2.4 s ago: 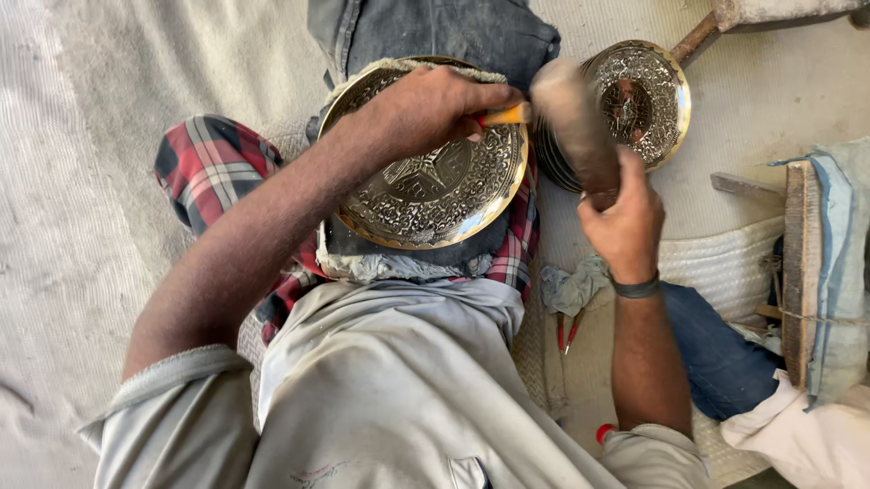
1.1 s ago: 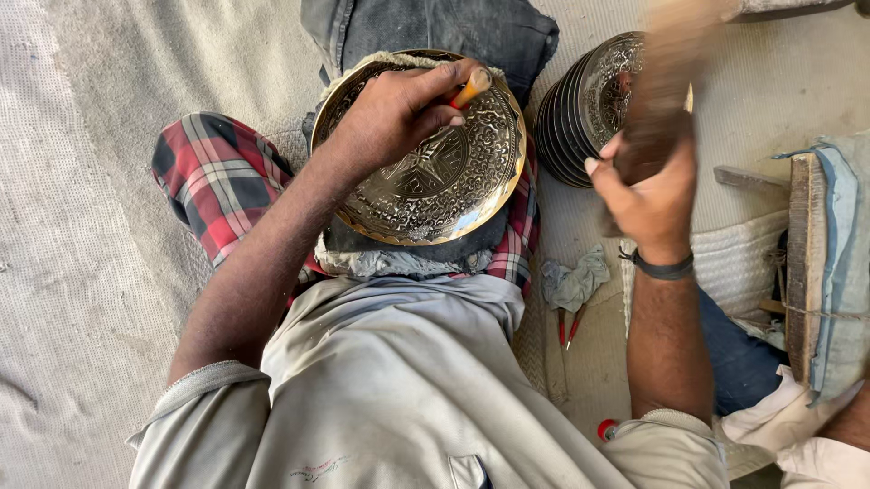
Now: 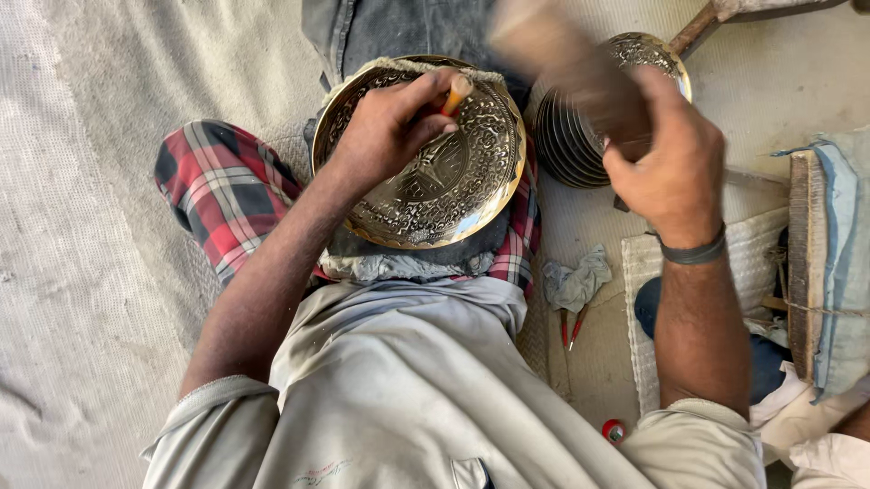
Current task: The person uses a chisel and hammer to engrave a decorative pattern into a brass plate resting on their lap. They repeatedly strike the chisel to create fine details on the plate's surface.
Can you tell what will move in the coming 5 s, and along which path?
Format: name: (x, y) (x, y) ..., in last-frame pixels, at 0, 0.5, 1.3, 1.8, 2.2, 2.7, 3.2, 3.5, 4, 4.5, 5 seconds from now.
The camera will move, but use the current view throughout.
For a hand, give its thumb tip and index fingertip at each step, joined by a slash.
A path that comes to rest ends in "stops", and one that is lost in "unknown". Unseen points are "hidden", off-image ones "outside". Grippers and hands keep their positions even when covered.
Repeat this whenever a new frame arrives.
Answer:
orange-handled chisel: (453, 98) (452, 98) (448, 103) (449, 94) (450, 98) (482, 98) (490, 106) (488, 110) (481, 110) (472, 113) (478, 102)
wooden mallet stick: (585, 84) (638, 95) (575, 101) (642, 98) (658, 101) (574, 135) (603, 135) (601, 137) (550, 143) (607, 138) (572, 129)
left hand: (459, 125)/(456, 70) (455, 129)/(453, 78) (453, 132)/(450, 86) (452, 130)/(452, 79) (449, 134)/(456, 77) (472, 119)/(505, 72) (474, 125)/(504, 90) (472, 127)/(505, 91) (468, 131)/(501, 89) (462, 131)/(496, 84) (460, 129)/(492, 82)
right hand: (610, 134)/(637, 74) (586, 149)/(610, 106) (578, 158)/(598, 101) (581, 146)/(616, 101) (577, 158)/(611, 118) (552, 197)/(585, 153) (568, 178)/(601, 140) (565, 187)/(596, 153) (559, 194)/(585, 156) (556, 189)/(590, 152) (578, 194)/(604, 151)

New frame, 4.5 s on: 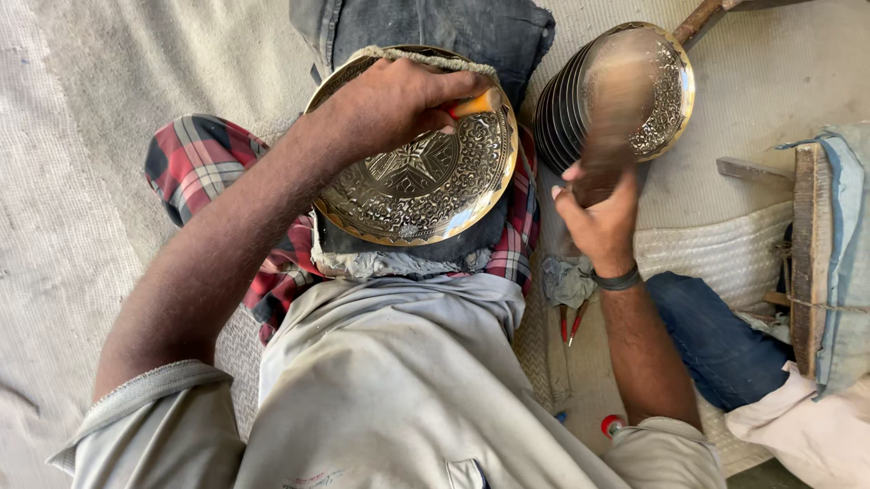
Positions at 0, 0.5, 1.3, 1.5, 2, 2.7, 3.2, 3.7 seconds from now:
orange-handled chisel: (469, 106) (475, 94) (473, 84) (481, 90) (491, 98) (489, 108) (488, 113) (481, 120)
wooden mallet stick: (610, 129) (575, 120) (612, 140) (572, 132) (573, 125) (667, 142) (562, 155) (632, 166)
left hand: (459, 124)/(494, 75) (457, 122)/(489, 73) (471, 120)/(479, 63) (476, 116)/(495, 59) (476, 121)/(505, 74) (474, 130)/(512, 86) (468, 136)/(508, 90) (464, 138)/(510, 97)
right hand: (558, 183)/(593, 144) (580, 188)/(607, 143) (564, 201)/(598, 160) (564, 195)/(597, 148) (593, 188)/(617, 143) (592, 190)/(656, 150) (562, 206)/(590, 163) (559, 204)/(606, 168)

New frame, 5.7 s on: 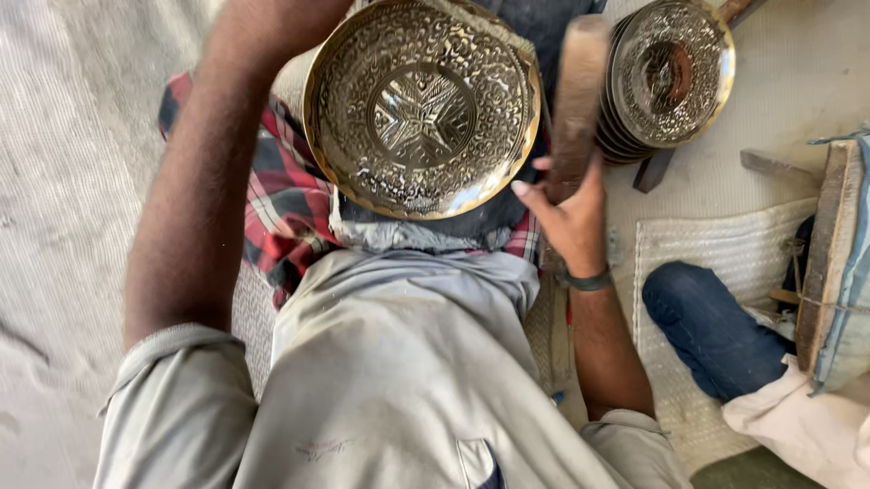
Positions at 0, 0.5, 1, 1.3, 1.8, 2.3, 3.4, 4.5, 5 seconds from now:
orange-handled chisel: hidden (365, 2) (399, 65) (405, 71) (493, 97) stops
wooden mallet stick: (575, 120) (577, 66) (602, 75) (549, 68) (605, 126) (700, 106) (602, 128) (696, 111) (701, 104)
large engraved brass plate: (423, 109) (432, 130) (424, 120) (431, 124) (436, 125) (424, 123) stops
right hand: (520, 189)/(559, 154) (530, 113)/(566, 68) (538, 143)/(594, 73) (575, 126)/(615, 53) (542, 192)/(588, 144) (613, 137)/(656, 91) (633, 165)/(656, 118) (628, 158)/(663, 115) (621, 156)/(646, 118)

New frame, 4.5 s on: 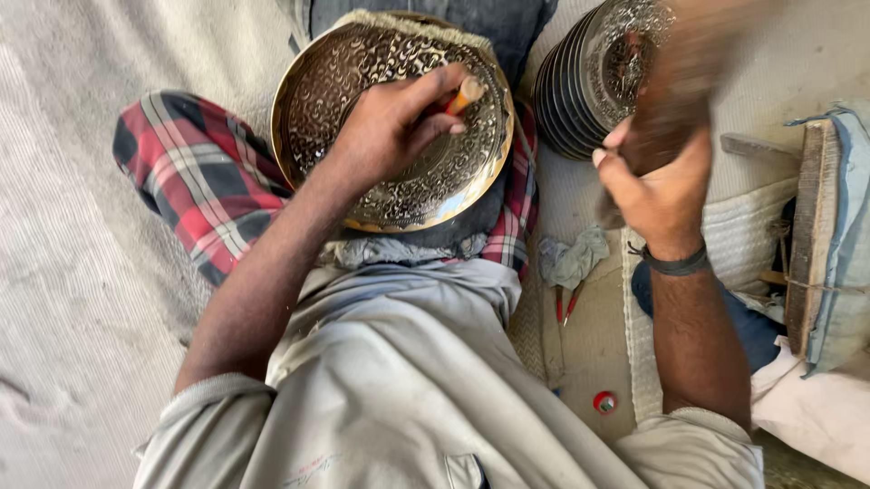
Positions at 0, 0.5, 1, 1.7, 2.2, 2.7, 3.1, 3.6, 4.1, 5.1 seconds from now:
orange-handled chisel: (461, 99) (462, 96) (461, 100) (461, 100) (463, 102) (460, 106) (462, 108) (464, 113) (465, 113) (468, 122)
wooden mallet stick: (673, 95) (678, 87) (560, 113) (561, 115) (564, 109) (637, 118) (625, 128) (566, 142) (619, 145) (622, 158)
left hand: (467, 123)/(470, 60) (463, 127)/(472, 70) (462, 131)/(472, 74) (461, 132)/(475, 76) (461, 132)/(482, 72) (454, 131)/(481, 77) (452, 134)/(484, 82) (454, 138)/(487, 88) (454, 139)/(493, 93) (451, 147)/(492, 111)
right hand: (605, 146)/(639, 101) (597, 145)/(622, 104) (588, 168)/(615, 123) (579, 166)/(613, 108) (578, 168)/(605, 118) (568, 181)/(598, 133) (563, 190)/(587, 151) (554, 197)/(590, 158) (549, 197)/(575, 168) (546, 200)/(576, 173)

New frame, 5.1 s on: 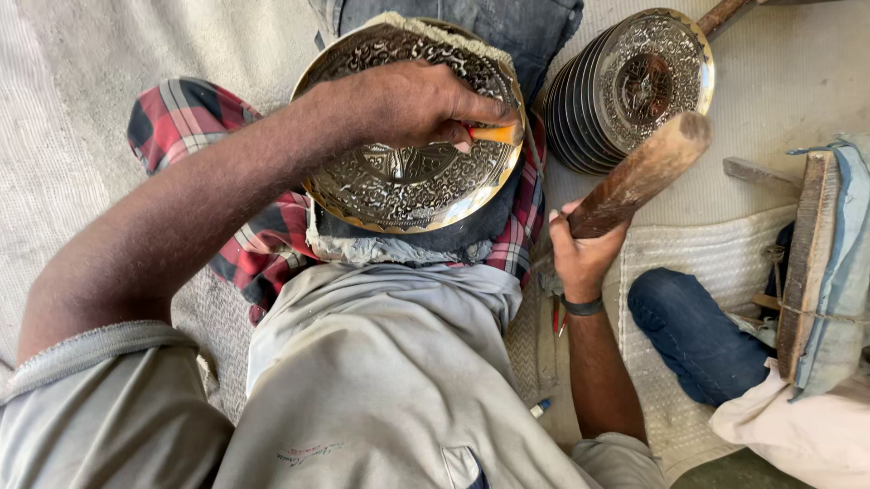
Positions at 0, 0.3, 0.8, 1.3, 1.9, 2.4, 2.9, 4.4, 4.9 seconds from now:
orange-handled chisel: (491, 133) (491, 139) (487, 141) (489, 138) (466, 88) (453, 106) (450, 88) (453, 91) (459, 91)
wooden mallet stick: (633, 179) (552, 183) (590, 187) (591, 194) (578, 118) (602, 105) (637, 80) (671, 92) (677, 102)
left hand: (473, 155)/(514, 124) (470, 155)/(515, 126) (468, 155)/(513, 131) (467, 154)/(512, 135) (470, 118)/(469, 57) (464, 117)/(456, 81) (463, 116)/(448, 63) (464, 123)/(455, 66) (465, 120)/(457, 62)
right hand: (557, 216)/(589, 191) (549, 218)/(584, 190) (548, 221)/(588, 197) (546, 224)/(575, 196) (581, 177)/(619, 122) (614, 118)/(630, 52) (614, 131)/(631, 49) (617, 144)/(642, 79) (626, 122)/(653, 78)

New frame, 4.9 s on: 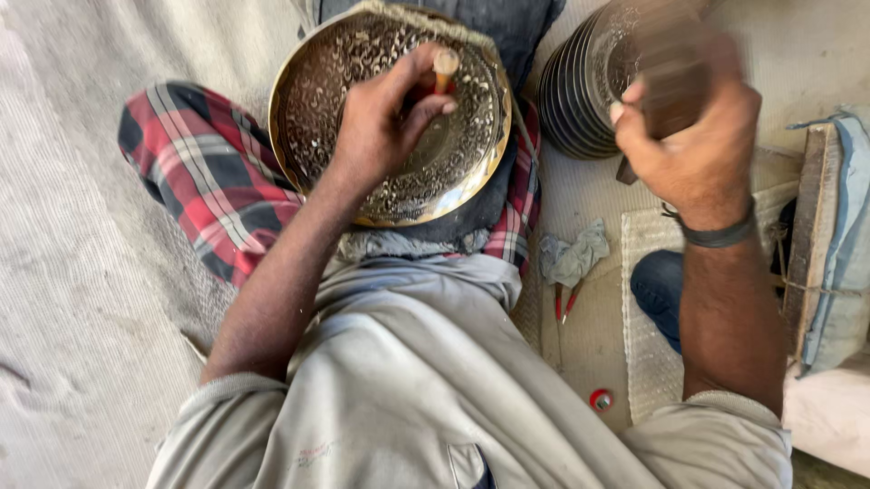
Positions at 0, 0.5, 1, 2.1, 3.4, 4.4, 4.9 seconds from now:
orange-handled chisel: (443, 75) (443, 76) (451, 81) (455, 77) (460, 83) (465, 90) (472, 87)
wooden mallet stick: (673, 79) (675, 77) (659, 90) (623, 87) (572, 106) (651, 111) (564, 113)
left hand: (451, 105)/(439, 44) (449, 109)/(444, 56) (453, 112)/(446, 53) (456, 111)/(459, 50) (463, 114)/(477, 54) (458, 117)/(485, 59) (455, 117)/(487, 60)
right hand: (620, 102)/(647, 54) (613, 132)/(639, 75) (606, 131)/(632, 75) (600, 145)/(624, 82) (591, 155)/(623, 102) (575, 165)/(611, 124) (563, 182)/(603, 132)

